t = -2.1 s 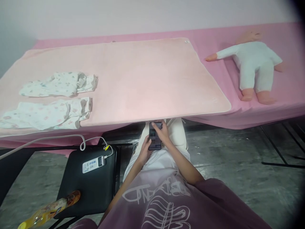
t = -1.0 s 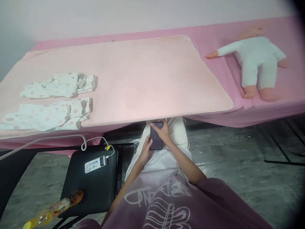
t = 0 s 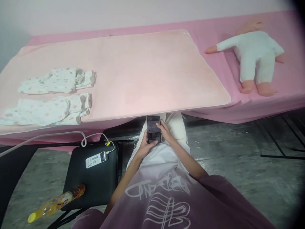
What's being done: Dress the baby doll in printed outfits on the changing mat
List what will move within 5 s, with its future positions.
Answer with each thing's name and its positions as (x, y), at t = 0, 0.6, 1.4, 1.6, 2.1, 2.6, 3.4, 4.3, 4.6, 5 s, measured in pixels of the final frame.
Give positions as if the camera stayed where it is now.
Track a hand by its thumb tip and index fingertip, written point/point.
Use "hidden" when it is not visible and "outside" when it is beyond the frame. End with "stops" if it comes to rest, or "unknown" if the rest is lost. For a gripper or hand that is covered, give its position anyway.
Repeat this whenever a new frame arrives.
left hand: (158, 140)/(152, 127) (152, 135)/(151, 127) (151, 134)/(151, 127) (151, 134)/(151, 127) (151, 134)/(151, 127) stops
right hand: (157, 122)/(154, 121) (156, 127)/(154, 124) (156, 122)/(156, 125) (158, 122)/(158, 126) (153, 121)/(154, 117) (150, 120)/(153, 117) (157, 118)/(156, 120) (154, 125)/(155, 120) (154, 123)/(154, 120) (155, 123)/(154, 120)

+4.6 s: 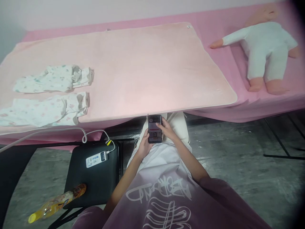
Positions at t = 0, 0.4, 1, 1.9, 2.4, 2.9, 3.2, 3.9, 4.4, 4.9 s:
right hand: (155, 123)/(155, 120) (156, 123)/(155, 119) (159, 119)/(156, 120) (160, 118)/(156, 118) (157, 123)/(156, 119) (162, 118)/(156, 117) (160, 119)/(156, 118) (159, 119)/(155, 118) (159, 119)/(156, 119) (156, 130)/(156, 121)

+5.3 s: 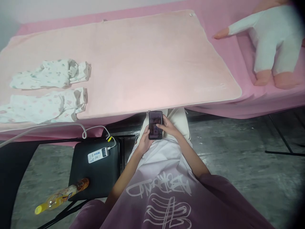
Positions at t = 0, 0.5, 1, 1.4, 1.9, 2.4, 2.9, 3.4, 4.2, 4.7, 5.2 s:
right hand: (155, 125)/(156, 117) (155, 126)/(156, 117) (155, 137)/(154, 119) (156, 132)/(155, 119) (155, 128)/(154, 119) (156, 125)/(154, 119) (157, 123)/(154, 118) (149, 113)/(152, 113) (157, 111)/(156, 113) (151, 113)/(153, 111) (159, 120)/(158, 116)

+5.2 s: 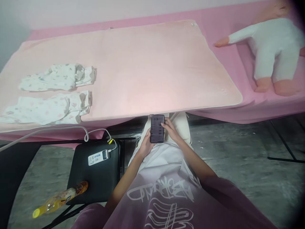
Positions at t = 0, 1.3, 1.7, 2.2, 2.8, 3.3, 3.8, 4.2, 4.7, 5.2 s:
right hand: (161, 123)/(160, 120) (159, 128)/(159, 125) (159, 127)/(159, 125) (159, 127)/(159, 126) (161, 139)/(158, 126) (160, 140)/(158, 126) (160, 130)/(158, 125) (157, 128)/(157, 123) (158, 138)/(158, 126) (158, 118)/(158, 118)

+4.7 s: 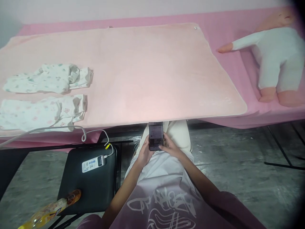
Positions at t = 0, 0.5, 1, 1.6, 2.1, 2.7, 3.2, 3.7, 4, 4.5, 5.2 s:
right hand: (158, 146)/(158, 132) (158, 124)/(159, 124) (160, 124)/(159, 126) (158, 148)/(159, 131) (158, 146)/(159, 131) (160, 130)/(159, 128) stops

